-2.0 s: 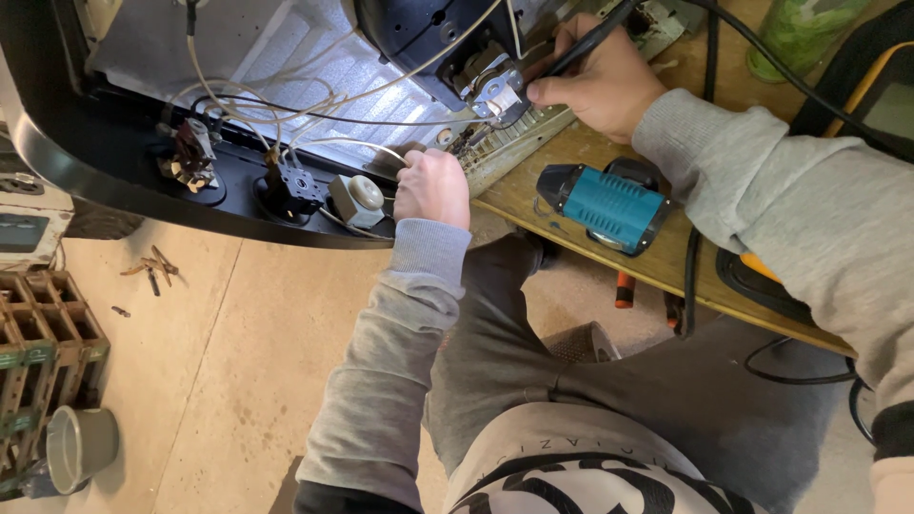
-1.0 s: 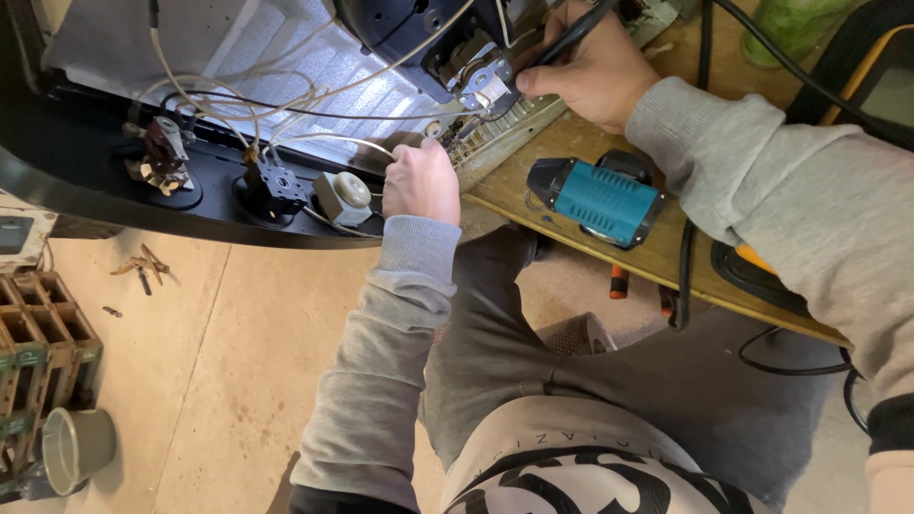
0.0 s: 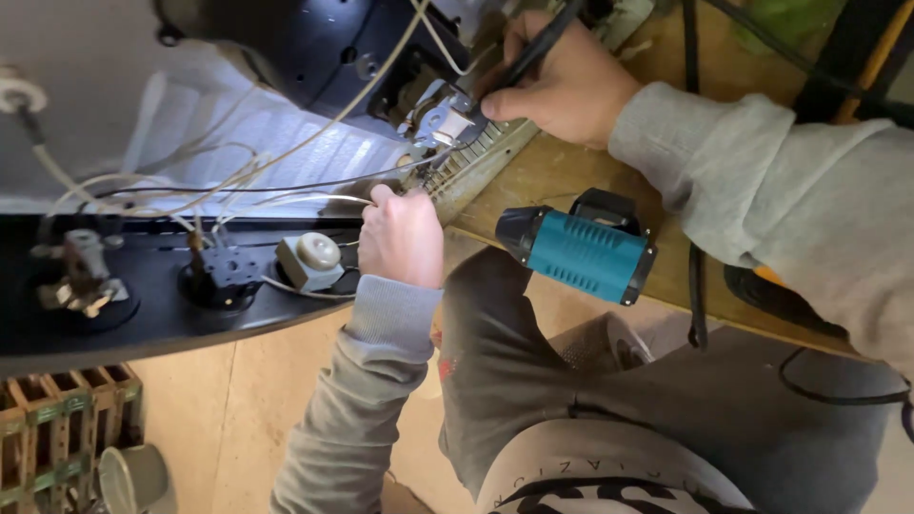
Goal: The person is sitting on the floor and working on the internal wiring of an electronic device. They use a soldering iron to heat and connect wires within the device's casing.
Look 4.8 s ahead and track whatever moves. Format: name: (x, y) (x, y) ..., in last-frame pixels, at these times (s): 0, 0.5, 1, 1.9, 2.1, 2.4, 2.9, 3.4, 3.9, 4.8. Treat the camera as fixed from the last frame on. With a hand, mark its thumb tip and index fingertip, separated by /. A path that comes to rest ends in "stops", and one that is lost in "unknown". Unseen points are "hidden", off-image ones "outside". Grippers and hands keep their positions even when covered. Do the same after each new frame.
black soldering iron: (526, 59) (516, 73) (512, 73) (509, 78) stops
right hand: (490, 113)/(514, 71) (490, 115)/(515, 82) (489, 109)/(508, 70) (488, 113)/(509, 83) (486, 114)/(513, 87) (486, 114)/(512, 89) (485, 117)/(514, 92) (486, 117)/(512, 90) stops

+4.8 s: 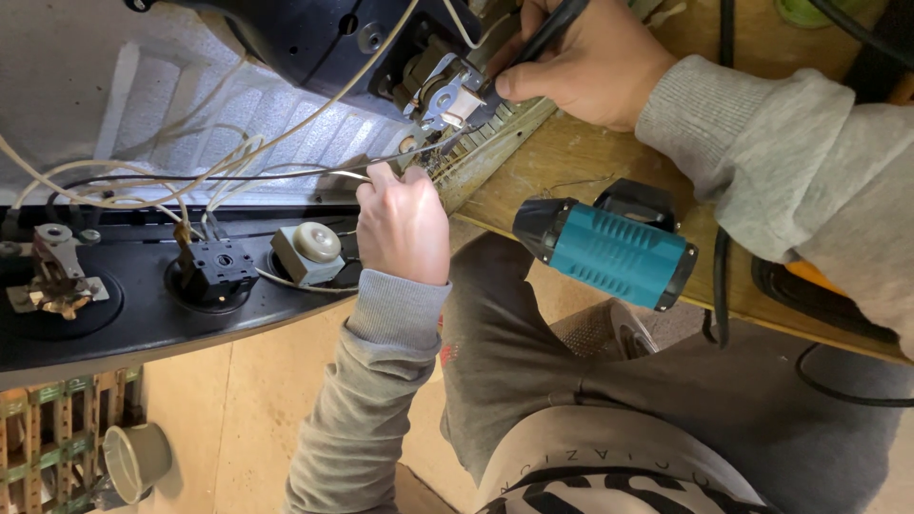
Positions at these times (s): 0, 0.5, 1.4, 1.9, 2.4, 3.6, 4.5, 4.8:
left hand: (414, 192)/(410, 195) (417, 190)/(415, 191) (421, 189)/(418, 189) (420, 190)/(416, 189) (417, 190)/(415, 191) (415, 191)/(412, 192) (411, 190)/(408, 190) (398, 182)/(393, 185)

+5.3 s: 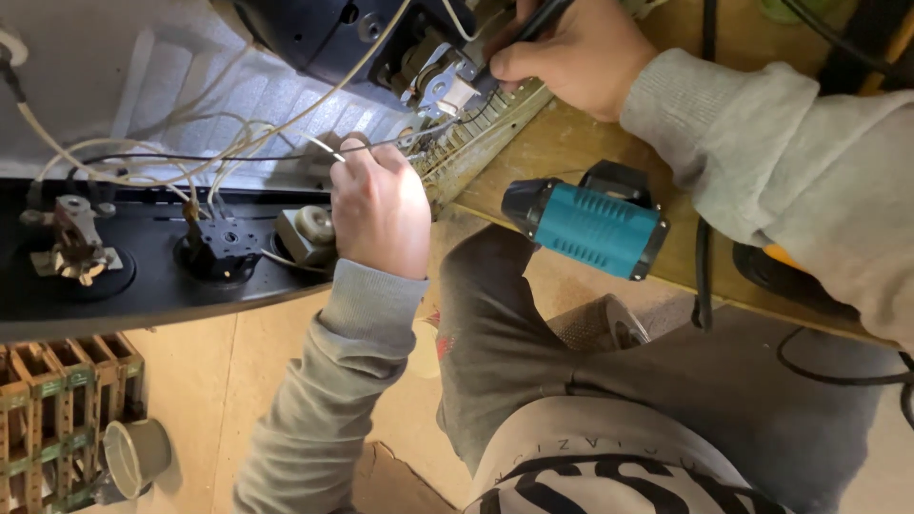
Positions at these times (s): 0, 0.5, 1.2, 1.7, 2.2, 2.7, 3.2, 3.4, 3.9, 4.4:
white insulated wire: (278, 128) (275, 120) (285, 109) (292, 137) (302, 140) hidden hidden hidden (279, 153) (291, 145)
left hand: (382, 169)/(374, 173) (391, 148)/(385, 154) (376, 139)/(382, 149) (373, 142)/(381, 150) (385, 136)/(395, 143) (387, 136)/(393, 140) (374, 135)/(376, 138) (378, 140)/(381, 146) (380, 149)/(384, 163) (387, 152)/(393, 159)
right hand: (500, 66)/(515, 35) (504, 65)/(529, 30) (499, 79)/(514, 51) (486, 72)/(497, 52) (484, 67)/(484, 40) (501, 44)/(513, 12) (507, 50)/(497, 50) (493, 47)/(492, 27) (487, 46)/(498, 9) (497, 47)/(497, 16)

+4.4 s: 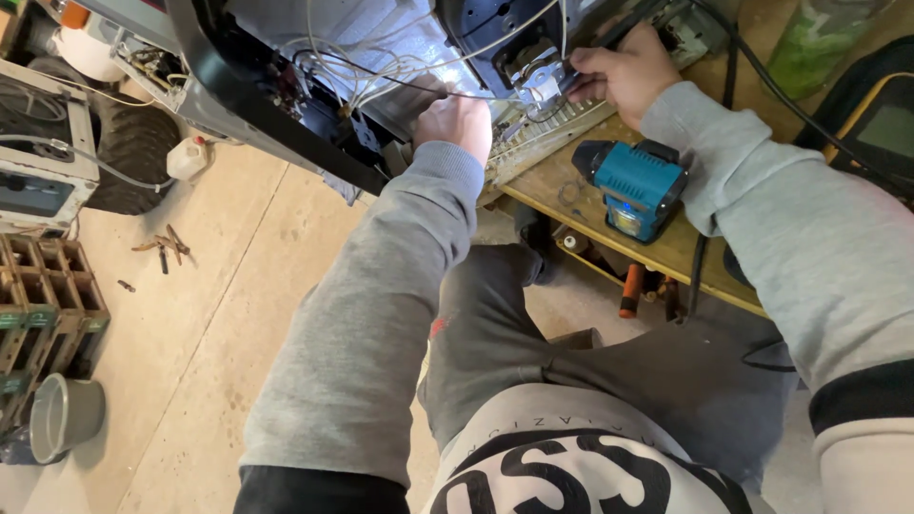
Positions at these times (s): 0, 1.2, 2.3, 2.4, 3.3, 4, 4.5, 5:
black soldering iron: (608, 40) (595, 46) (597, 57) (596, 55) hidden (540, 69) stops
white insulated wire: (400, 83) (403, 80) (393, 75) (392, 76) (377, 69) stops
left hand: (470, 112)/(470, 122) (471, 108)/(466, 121) (463, 102)/(453, 108) (466, 109)/(463, 114) (448, 87)/(441, 88) (443, 109)/(440, 111) (442, 100)/(438, 108) (438, 100)/(437, 115)
right hand: (579, 56)/(584, 38) (573, 56)/(571, 51) (574, 66)/(588, 49) (573, 65)/(577, 44) (555, 70)/(548, 65) (545, 76)/(544, 73) stops

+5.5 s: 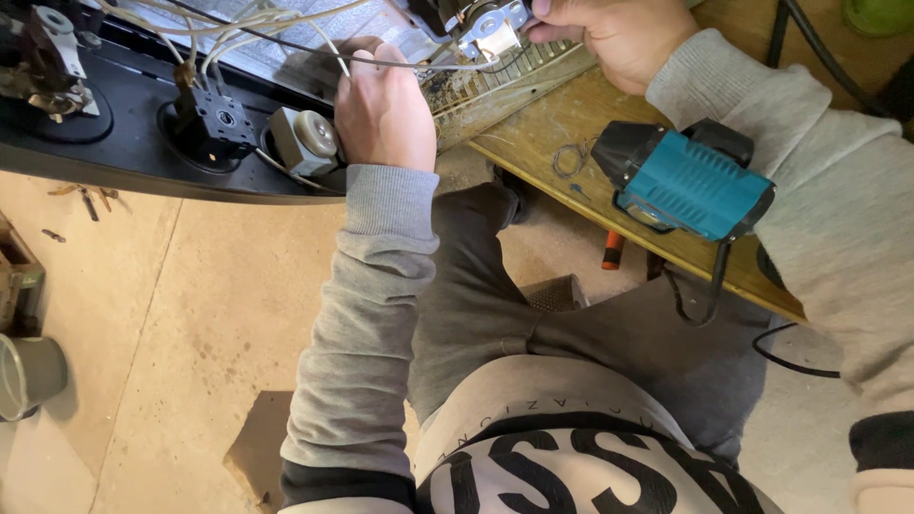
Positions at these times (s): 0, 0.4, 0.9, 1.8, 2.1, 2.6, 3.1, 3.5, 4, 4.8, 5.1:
black soldering iron: (524, 4) (521, 6) (524, 1) (527, 0) outside outside outside outside outside outside outside
white insulated wire: (286, 19) (282, 18) (280, 11) (280, 9) (278, 9) (278, 9) (278, 9) (279, 6) (280, 10) (279, 6) outside
left hand: (393, 62)/(389, 71) (378, 39)/(392, 74) (386, 37)/(392, 65) (398, 51)/(390, 62) (397, 49)/(387, 59) (402, 46)/(393, 56) (398, 43)/(394, 58) (401, 49)/(395, 59) (405, 47)/(392, 55) stops
right hand: (543, 1)/outside outside outside outside outside outside outside outside outside outside outside

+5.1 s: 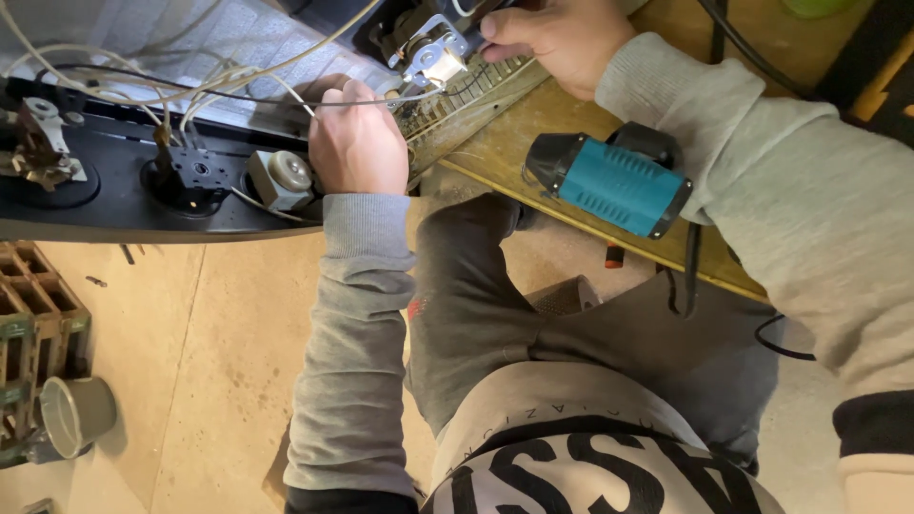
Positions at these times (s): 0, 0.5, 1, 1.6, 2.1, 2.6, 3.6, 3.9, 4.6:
black soldering iron: (478, 24) (477, 27) (477, 25) (478, 25) (477, 25) (478, 24) (478, 25) (477, 27) (506, 15)

